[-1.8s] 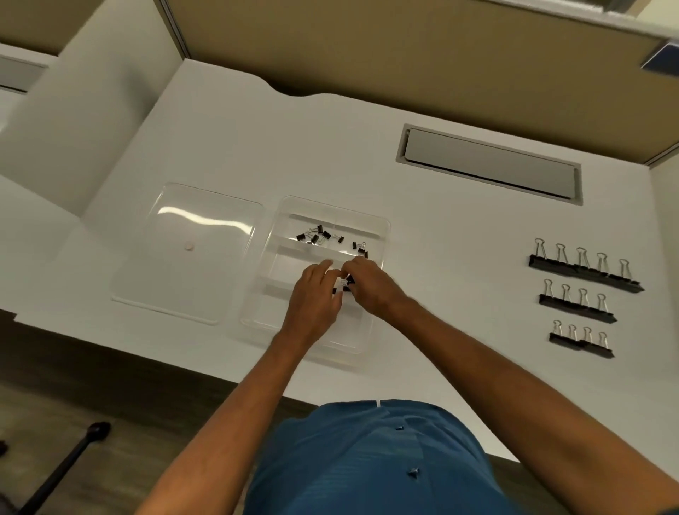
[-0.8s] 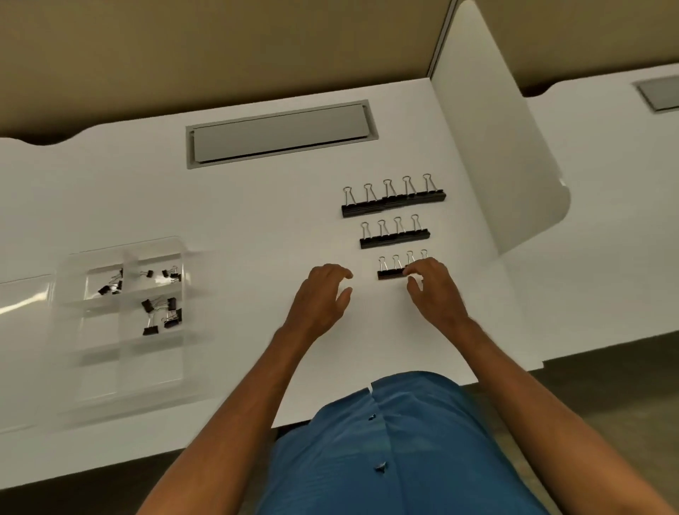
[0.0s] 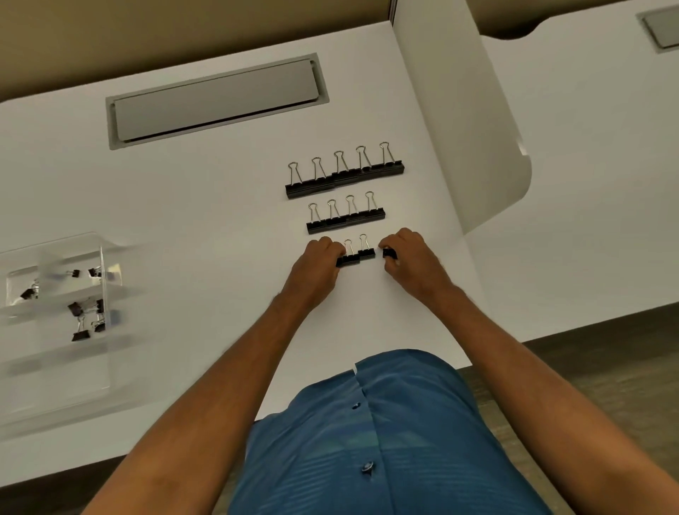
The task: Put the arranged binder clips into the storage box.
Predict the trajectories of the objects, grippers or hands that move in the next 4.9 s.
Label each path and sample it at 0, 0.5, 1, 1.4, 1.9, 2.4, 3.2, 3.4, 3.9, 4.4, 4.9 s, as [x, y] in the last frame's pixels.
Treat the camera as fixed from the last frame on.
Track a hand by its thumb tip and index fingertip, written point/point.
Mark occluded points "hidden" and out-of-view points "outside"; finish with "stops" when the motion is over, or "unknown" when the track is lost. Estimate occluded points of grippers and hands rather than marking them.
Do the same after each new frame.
bunch of small black binder clips: [345, 258] [349, 259] [356, 262] [328, 273] [163, 300] [14, 334] [25, 338] stops
bunch of small black binder clips: [382, 252] [367, 254] [373, 256] [361, 264] [203, 277] [63, 309] [18, 323] [31, 335] [35, 323] stops
left hand: [336, 265]/[341, 254] [344, 261]/[348, 248] [351, 264]/[353, 260] [323, 280]/[327, 271] [150, 313]/[147, 302] outside [7, 350]/outside [20, 353]/outside [37, 339]/[17, 323] [192, 275]/[189, 257] [303, 242]/[302, 224]
right hand: [392, 257]/[384, 247] [371, 261]/[366, 255] [375, 260]/[371, 254] [357, 269]/[357, 261] [188, 288]/[181, 281] [44, 324]/[33, 316] [6, 334]/outside [25, 340]/[8, 339] [49, 312]/[39, 308] [287, 261]/[279, 257] [372, 229]/[366, 217]

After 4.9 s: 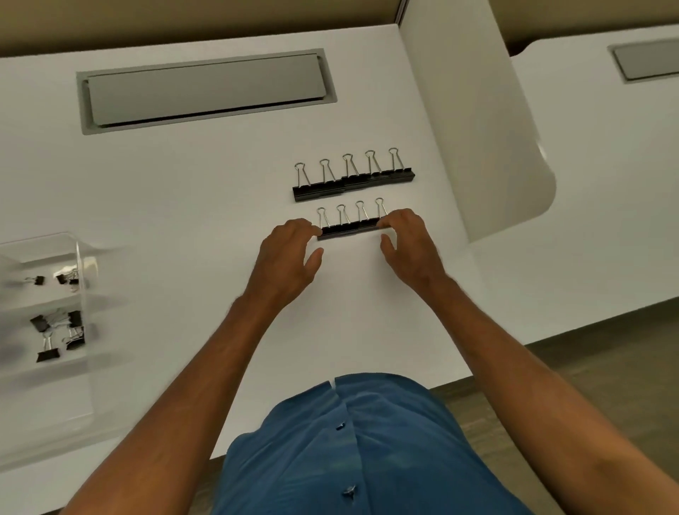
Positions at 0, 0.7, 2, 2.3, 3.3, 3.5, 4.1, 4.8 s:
bunch of medium black binder clips: [334, 227] [336, 229] [317, 269] [227, 305] [81, 388] [78, 391] [67, 408] [67, 408]
bunch of medium black binder clips: [371, 221] [376, 221] [353, 266] [274, 292] [68, 401] [70, 403] [67, 407] [73, 379]
left hand: [321, 250]/[319, 231] [326, 235]/[331, 227] [314, 282]/[315, 270] [224, 323]/[225, 306] [50, 411]/[56, 397] [47, 413]/[47, 398] [29, 423]/[3, 394] [163, 315]/[149, 285]
right hand: [388, 238]/[382, 224] [388, 226]/[380, 211] [345, 278]/[344, 266] [262, 308]/[261, 295] [62, 416]/[30, 408] [72, 413]/[30, 408] [73, 409]/[36, 409] [232, 305]/[221, 299]

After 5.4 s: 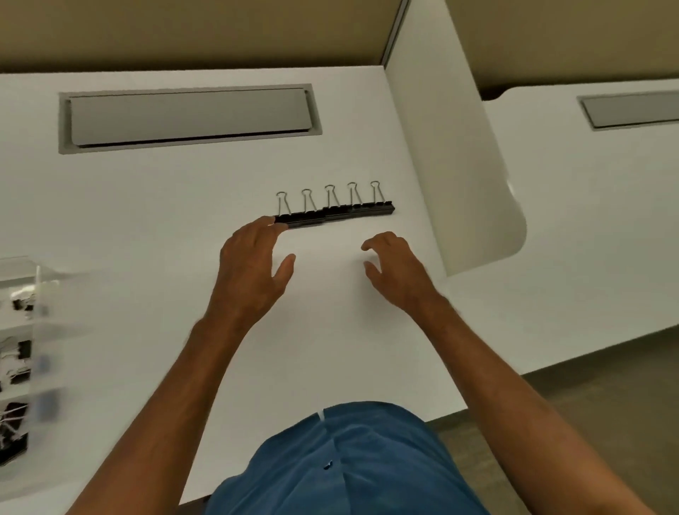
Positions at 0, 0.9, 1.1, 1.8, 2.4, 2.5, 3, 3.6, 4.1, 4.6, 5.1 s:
bunch of large black binder clips: [298, 214] [303, 214] [300, 214] [319, 214] [319, 214] [319, 214] [321, 217] [281, 282] [81, 373] outside outside
bunch of large black binder clips: [358, 207] [365, 209] [363, 203] [353, 210] [343, 199] [334, 204] [334, 212] [319, 268] [150, 329] outside outside
left hand: [293, 254]/[285, 225] [285, 228]/[292, 213] [286, 223]/[295, 212] [313, 222]/[320, 208] [309, 223]/[316, 210] [307, 223]/[314, 208] [305, 225]/[316, 217] [265, 300]/[277, 277] [74, 395]/[78, 365] outside outside
right hand: [374, 262]/[369, 247] [396, 214]/[380, 201] [383, 204]/[371, 188] [369, 213]/[357, 202] [353, 204]/[342, 191] [345, 210]/[333, 197] [346, 219]/[334, 208] [322, 284]/[310, 265] [144, 352]/[126, 331] outside outside

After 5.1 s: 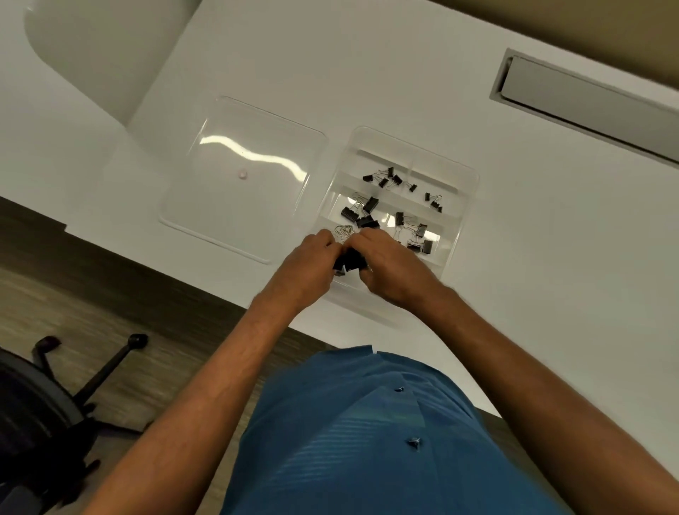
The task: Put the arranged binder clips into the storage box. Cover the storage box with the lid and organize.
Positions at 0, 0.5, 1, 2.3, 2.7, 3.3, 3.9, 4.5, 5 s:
clear plastic lid with red dot: [243, 176] [243, 176] [243, 176] [243, 176] [243, 176] [244, 180] [274, 21] [409, 142] [385, 214]
left hand: [331, 268]/[337, 254] [333, 271]/[336, 240] [328, 268]/[310, 221] [253, 199]/[244, 184] [207, 170]/[189, 156] [200, 150]/[177, 146] outside [341, 122]/[332, 103] [328, 202]/[328, 181]
right hand: [365, 267]/[347, 252] [362, 272]/[339, 254] [353, 266]/[344, 243] [314, 199]/[303, 186] [270, 182]/[298, 173] [274, 168]/[288, 171] [396, 29]/[376, 40] [518, 189]/[528, 172] [459, 255]/[474, 232]

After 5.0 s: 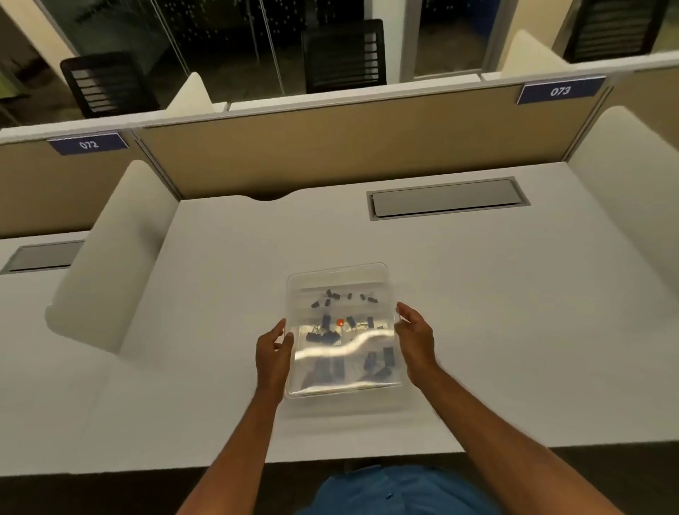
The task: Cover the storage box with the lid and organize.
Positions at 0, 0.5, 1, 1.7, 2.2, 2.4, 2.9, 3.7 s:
left hand: [290, 336]/[284, 321] [290, 336]/[285, 322] [289, 335]/[289, 332] [303, 295]/[294, 312] stops
right hand: [398, 328]/[400, 307] [391, 324]/[396, 310] [370, 331]/[388, 308] [365, 330]/[389, 308] [370, 268]/[382, 275] [372, 260]/[380, 275] [374, 264]/[381, 273] [369, 334]/[381, 310]

